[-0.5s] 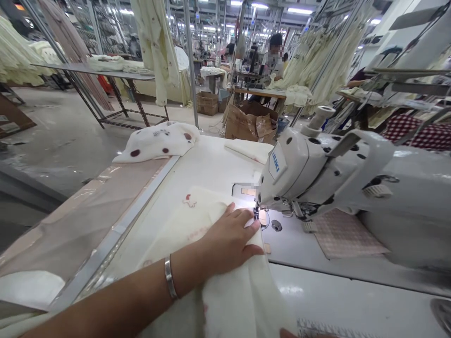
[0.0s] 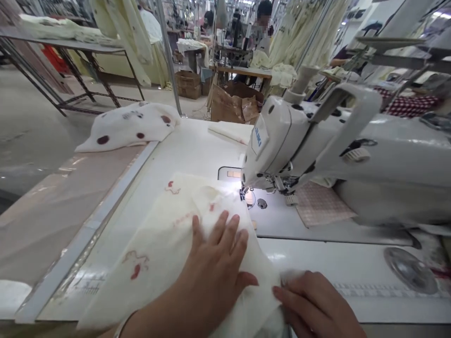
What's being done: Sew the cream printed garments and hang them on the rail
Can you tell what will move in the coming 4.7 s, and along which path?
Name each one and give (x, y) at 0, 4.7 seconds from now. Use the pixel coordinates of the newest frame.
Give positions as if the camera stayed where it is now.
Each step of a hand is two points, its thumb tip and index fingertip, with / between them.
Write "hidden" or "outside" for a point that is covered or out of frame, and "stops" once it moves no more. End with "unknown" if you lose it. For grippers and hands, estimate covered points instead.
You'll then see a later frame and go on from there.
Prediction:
cream printed garment: (176, 253) (184, 269)
left hand: (259, 274)/(249, 235) (232, 207)/(229, 210)

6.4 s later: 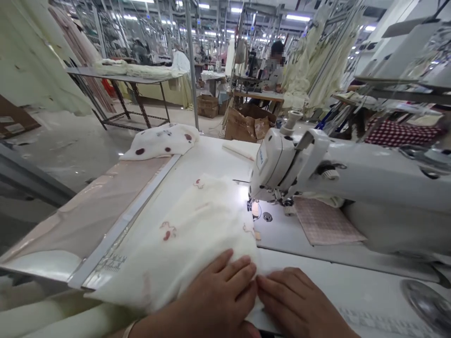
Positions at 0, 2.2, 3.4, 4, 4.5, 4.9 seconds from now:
right hand: (274, 300)/(258, 294) outside/(276, 262) (256, 265)/(244, 261) (249, 256)/(250, 263) unknown

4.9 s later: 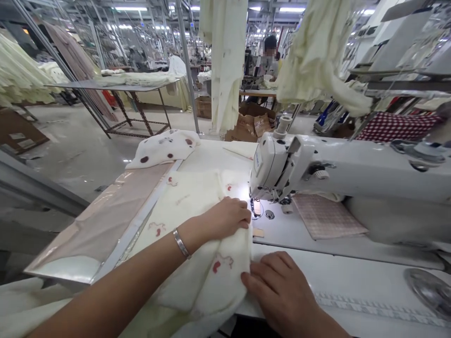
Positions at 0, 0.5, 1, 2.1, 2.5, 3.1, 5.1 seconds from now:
cream printed garment: (194, 242) (184, 241) (193, 224) (201, 211) (194, 233) (160, 220) (186, 205)
left hand: (247, 222)/(245, 226) (244, 243)/(249, 234) (250, 225)/(252, 212) (247, 196)/(245, 198) (232, 246)/(234, 229) (196, 234)/(206, 231) (228, 221)/(233, 210)
right hand: (255, 279)/(243, 279) (259, 271)/(248, 272) (259, 243)/(248, 245) (258, 217)/(251, 213) (158, 252)/(150, 225) (265, 247)/(254, 245) unknown

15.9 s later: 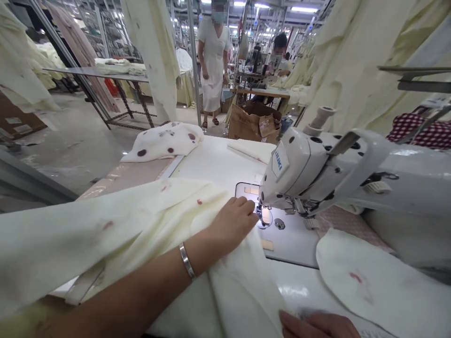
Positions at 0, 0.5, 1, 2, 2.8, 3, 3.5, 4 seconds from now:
cream printed garment: (148, 239) (155, 234) (162, 238) (166, 195) (135, 224) (129, 224) (121, 229) (93, 258)
left hand: (246, 219)/(249, 224) (263, 242)/(263, 222) (263, 268)/(259, 243) (249, 196)/(255, 183) (243, 202)/(240, 198) (243, 191)/(238, 185) (228, 253)/(226, 240) (188, 299)/(216, 303)

